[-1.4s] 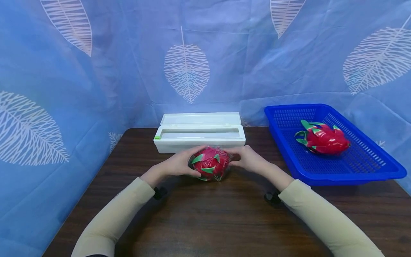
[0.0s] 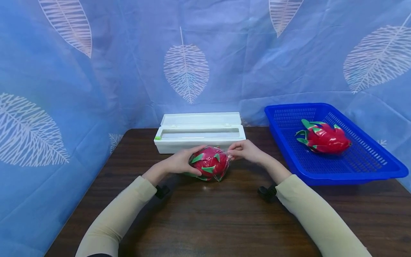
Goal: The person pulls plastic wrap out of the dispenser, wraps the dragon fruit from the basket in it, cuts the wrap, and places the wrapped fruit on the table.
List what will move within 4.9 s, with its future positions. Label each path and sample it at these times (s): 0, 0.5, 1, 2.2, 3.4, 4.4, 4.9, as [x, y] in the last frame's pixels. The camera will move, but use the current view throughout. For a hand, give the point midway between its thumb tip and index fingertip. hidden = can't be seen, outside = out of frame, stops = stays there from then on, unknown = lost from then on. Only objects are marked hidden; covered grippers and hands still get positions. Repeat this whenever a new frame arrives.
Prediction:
plastic-wrapped dragon fruit: [209, 163] [209, 163] [210, 163] [199, 161] [137, 159] [124, 162] [126, 162]
left hand: [210, 159] [210, 159] [211, 159] [202, 159] [142, 157] [127, 159] [134, 152]
right hand: [233, 153] [232, 153] [232, 151] [231, 147] [213, 146] [213, 152] [224, 146]

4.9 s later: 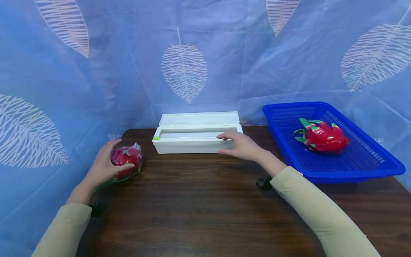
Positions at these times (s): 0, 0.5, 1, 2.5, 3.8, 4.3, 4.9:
clear plastic wrap sheet: hidden hidden hidden [201, 133] [200, 130] [199, 126] [198, 120]
left hand: [132, 152] [163, 137] [179, 135] [176, 134] [173, 128] [170, 120] [166, 108]
right hand: [222, 145] [233, 136] [232, 136] [236, 129] [235, 122] [236, 115] [236, 103]

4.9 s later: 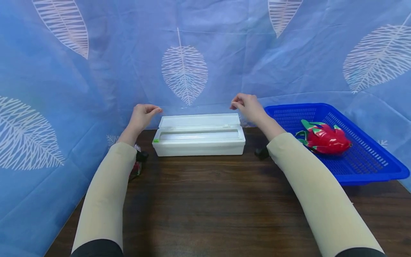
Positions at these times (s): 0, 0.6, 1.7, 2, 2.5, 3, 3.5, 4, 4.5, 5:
clear plastic wrap sheet: [198, 122] [195, 115] [194, 107] [194, 104] [194, 101] [194, 97] [194, 100] [194, 109] [193, 130] [195, 156]
left hand: [166, 110] [160, 95] [151, 76] [149, 71] [144, 62] [140, 55] [135, 60] [128, 88] [128, 120] [138, 148]
right hand: [237, 104] [237, 89] [242, 67] [243, 61] [244, 51] [245, 42] [248, 49] [254, 78] [252, 112] [248, 143]

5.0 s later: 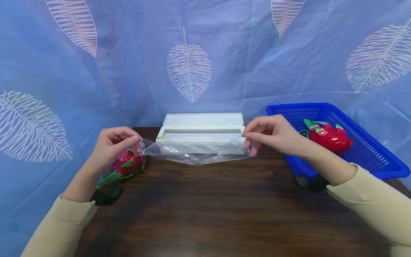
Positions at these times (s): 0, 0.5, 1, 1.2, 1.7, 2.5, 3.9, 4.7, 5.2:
clear plastic wrap sheet: [198, 151] [199, 172] [199, 180] [199, 182] [199, 186] stops
left hand: [144, 141] [152, 176] [154, 197] [156, 201] [158, 212] [158, 215] [171, 187] [171, 188] unknown
right hand: [249, 138] [247, 173] [246, 197] [246, 205] [242, 218] [251, 229] [288, 143] [324, 117] [321, 124]

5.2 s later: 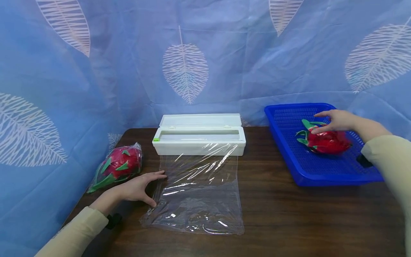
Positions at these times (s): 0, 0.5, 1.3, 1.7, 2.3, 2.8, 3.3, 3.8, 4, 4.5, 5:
red dragon fruit with green leaves: [326, 139] [326, 139] [321, 138] [322, 127] [312, 112] [268, 116] [228, 132] [203, 152] [198, 160] [196, 169] [196, 171]
right hand: [319, 124] [324, 130] [318, 133] [322, 121] [315, 104] [274, 110] [233, 128] [205, 149] [200, 157] [198, 166] [195, 168]

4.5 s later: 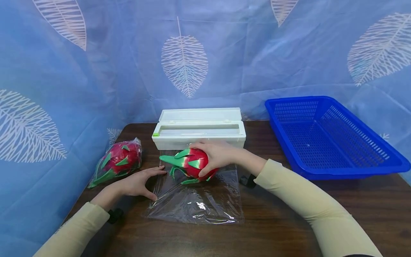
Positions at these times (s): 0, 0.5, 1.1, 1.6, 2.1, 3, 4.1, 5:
clear plastic wrap sheet: [198, 188] [198, 188] [198, 188] [198, 188] [198, 191] [197, 190] [194, 172] [195, 164]
left hand: [168, 185] [167, 185] [165, 184] [165, 195] [161, 214] [157, 213] [155, 173] [183, 153]
right hand: [198, 161] [195, 164] [202, 159] [231, 170] [239, 214] [244, 220] [238, 163] [220, 152]

